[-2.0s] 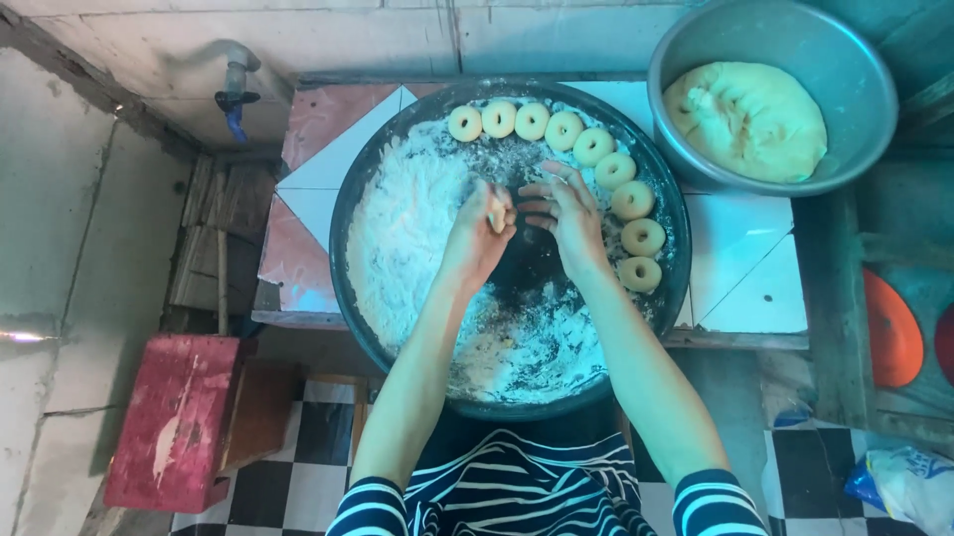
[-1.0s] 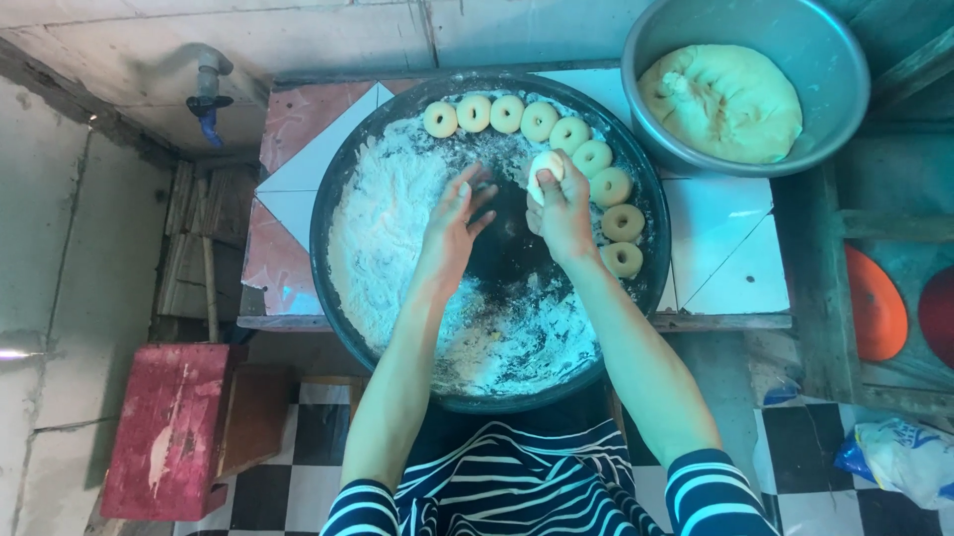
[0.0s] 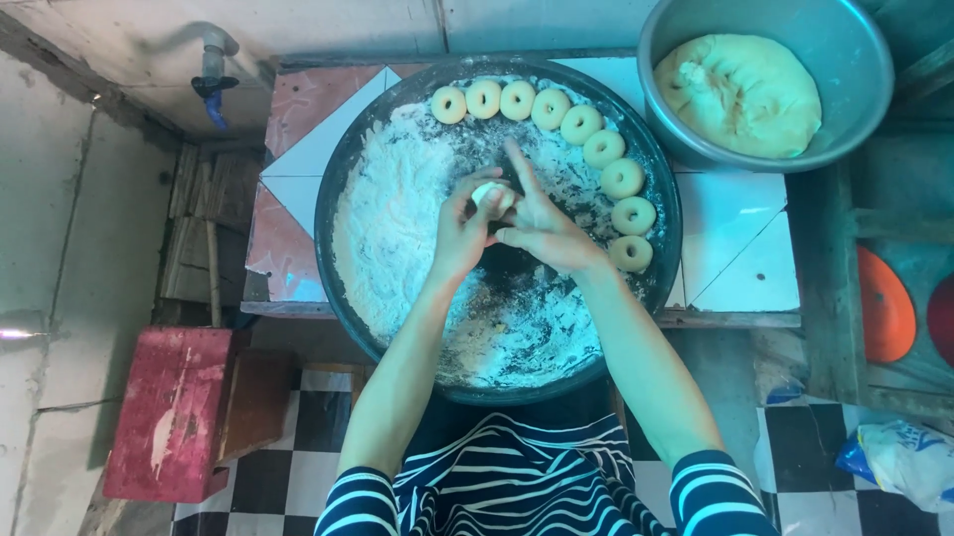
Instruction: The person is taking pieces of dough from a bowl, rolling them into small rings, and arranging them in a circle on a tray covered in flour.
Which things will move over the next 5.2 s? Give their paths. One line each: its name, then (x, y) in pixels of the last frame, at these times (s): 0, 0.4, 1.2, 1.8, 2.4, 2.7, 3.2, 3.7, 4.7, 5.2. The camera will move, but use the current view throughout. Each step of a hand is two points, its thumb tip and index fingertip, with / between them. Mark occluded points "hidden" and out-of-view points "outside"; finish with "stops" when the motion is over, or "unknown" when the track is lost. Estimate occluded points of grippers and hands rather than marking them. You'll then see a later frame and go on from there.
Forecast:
small piece of pale dough: (490, 197) (465, 196) (537, 167) (538, 188) (455, 198) (487, 203) (545, 180) (536, 173) (476, 193) (486, 187)
left hand: (487, 182)/(498, 176) (451, 176)/(481, 187) (535, 217)/(501, 149) (471, 180)/(495, 154) (458, 181)/(477, 180) (484, 192)/(494, 170) (515, 199)/(489, 154) (493, 188)/(499, 174) (490, 192)/(486, 162) (489, 199)/(490, 153)
right hand: (495, 229)/(502, 136) (525, 209)/(526, 144) (535, 168)/(523, 162) (541, 178)/(528, 162) (533, 194)/(533, 140) (537, 174)/(526, 162) (549, 168)/(532, 163) (534, 175)/(531, 147) (500, 247)/(489, 156) (515, 192)/(494, 165)

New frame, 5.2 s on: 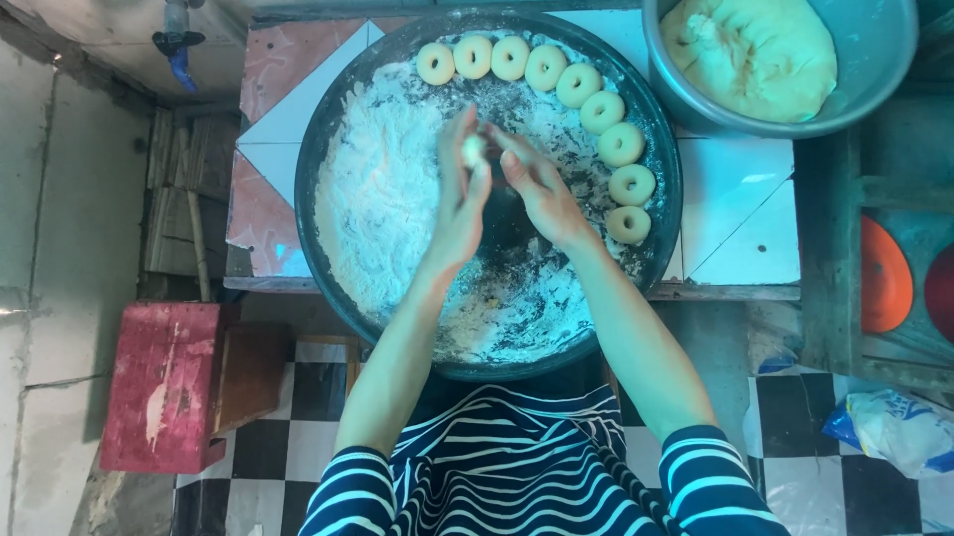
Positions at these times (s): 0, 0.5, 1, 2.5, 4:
small piece of pale dough: (474, 150) (474, 168) (432, 177) (483, 160) (509, 154)
left hand: (477, 163)/(478, 112) (502, 157)/(476, 113) (418, 145)/(447, 169) (509, 159)/(477, 111) (458, 154)/(513, 127)
right hand: (506, 155)/(484, 125) (493, 199)/(461, 148) (526, 142)/(508, 146) (500, 214)/(504, 91) (498, 161)/(501, 121)

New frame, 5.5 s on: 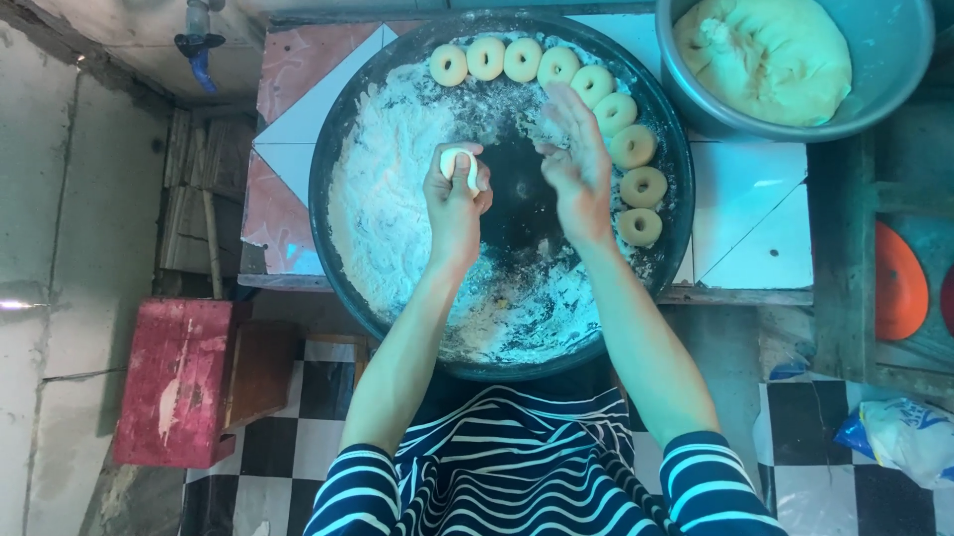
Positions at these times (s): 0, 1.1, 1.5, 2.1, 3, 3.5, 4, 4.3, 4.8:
small piece of pale dough: (461, 168) (548, 157) (492, 164) (485, 173) (501, 151) (553, 181) hidden hidden hidden
left hand: (467, 152)/(483, 153) (514, 163)/(516, 131) (506, 156)/(505, 128) (490, 158)/(500, 145) (452, 149)/(518, 137) (453, 142)/(480, 98) (443, 206)/(446, 105) (429, 201)/(446, 133) (425, 180)/(473, 131)
right hand: (546, 167)/(558, 92) (554, 138)/(530, 136) (496, 149)/(478, 139) (501, 152)/(501, 93) (523, 131)/(503, 112) (556, 157)/(537, 106) (494, 257)/(491, 149) (494, 203)/(519, 103) (455, 267)/(469, 146)

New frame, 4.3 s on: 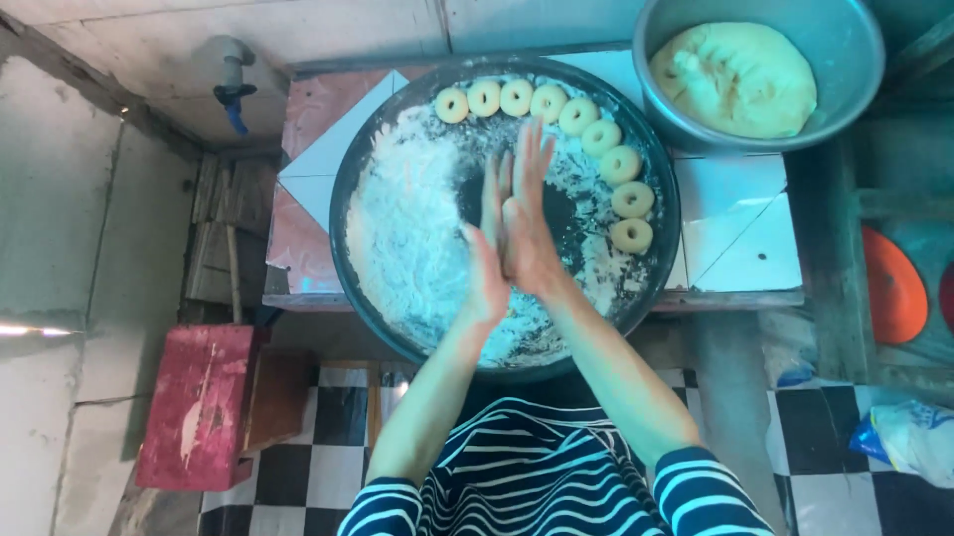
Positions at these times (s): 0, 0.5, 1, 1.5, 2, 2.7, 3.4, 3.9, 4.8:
small piece of pale dough: hidden hidden (509, 218) (480, 183) (478, 192) (557, 162) (547, 168) (502, 188) (463, 177)
left hand: (440, 212)/(454, 159) (437, 197)/(478, 158) (526, 216)/(537, 192) (475, 169)/(504, 186) (485, 183)/(499, 179) (486, 171)/(502, 160) (493, 176)/(512, 172) (502, 175)/(505, 153) (461, 165)/(463, 135)
right hand: (496, 214)/(514, 131) (463, 268)/(472, 166) (605, 124)/(606, 98) (541, 150)/(517, 153) (521, 162)/(503, 159) (557, 148)/(543, 145) (542, 163)/(529, 154) (504, 194)/(496, 142) (533, 153)/(531, 112)

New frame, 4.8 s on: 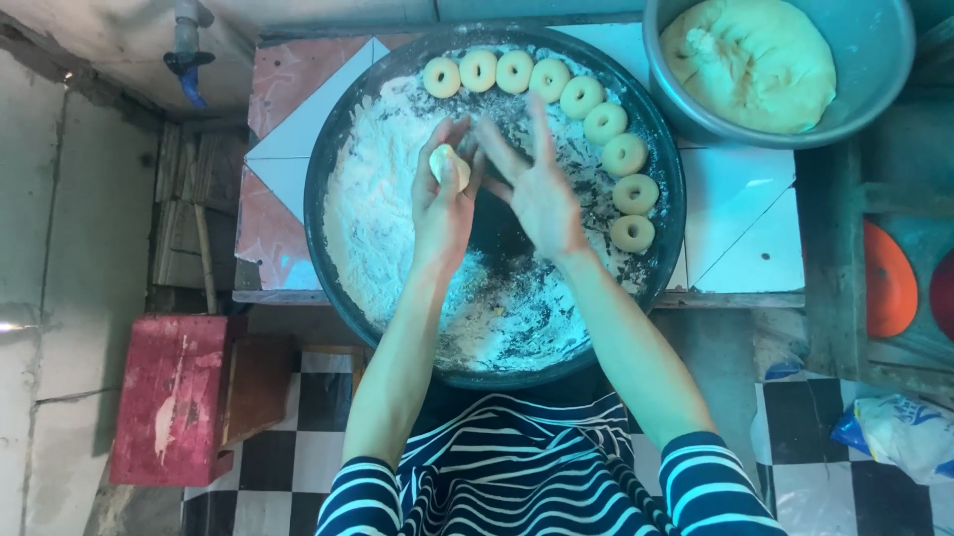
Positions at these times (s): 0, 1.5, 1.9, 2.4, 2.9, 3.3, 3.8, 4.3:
small piece of pale dough: (450, 167) (426, 201) (488, 180) (533, 158) (526, 160) (516, 174) (455, 190) (465, 196)
left hand: (447, 154)/(450, 118) (392, 171)/(441, 206) (419, 198)/(464, 119) (469, 178)/(476, 124) (472, 166)/(495, 146) (484, 169)/(495, 148) (436, 170)/(466, 177) (460, 185)/(444, 144)
right hand: (530, 142)/(528, 93) (521, 168)/(506, 137) (493, 183)/(482, 148) (542, 149)/(521, 139) (544, 149)/(524, 135) (504, 184)/(510, 123) (543, 179)/(529, 129) (530, 163)/(515, 150)

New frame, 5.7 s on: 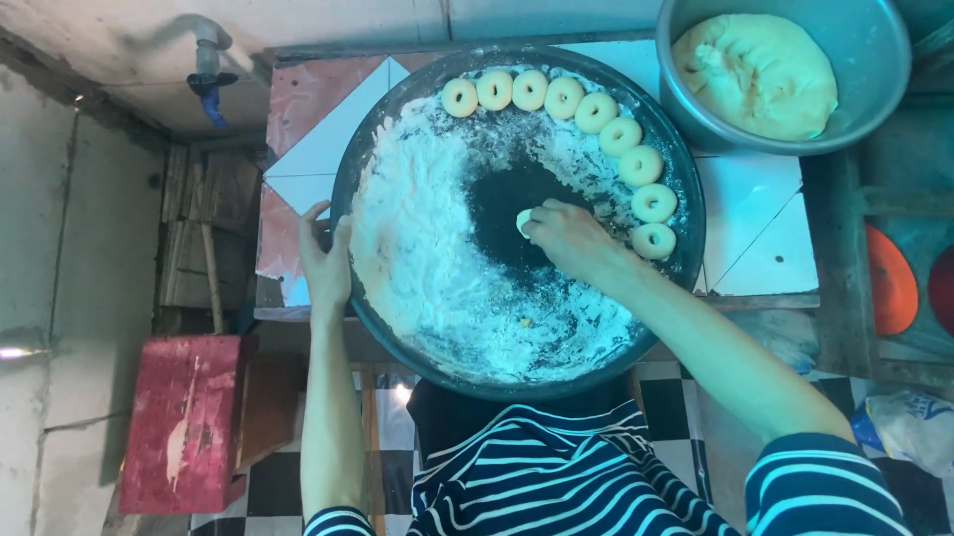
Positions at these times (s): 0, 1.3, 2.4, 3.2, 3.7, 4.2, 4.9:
small piece of pale dough: (526, 222) (533, 221) (498, 211) (536, 226) (518, 211) (536, 226) (523, 202)
left hand: (344, 217)/(325, 204) (330, 236)/(323, 222) stops
right hand: (533, 235)/(526, 233) (528, 229)/(526, 164) (481, 219)/(494, 175) (538, 247)/(529, 235) (513, 206)/(516, 164) (540, 244)/(538, 221) (520, 183)/(521, 187)

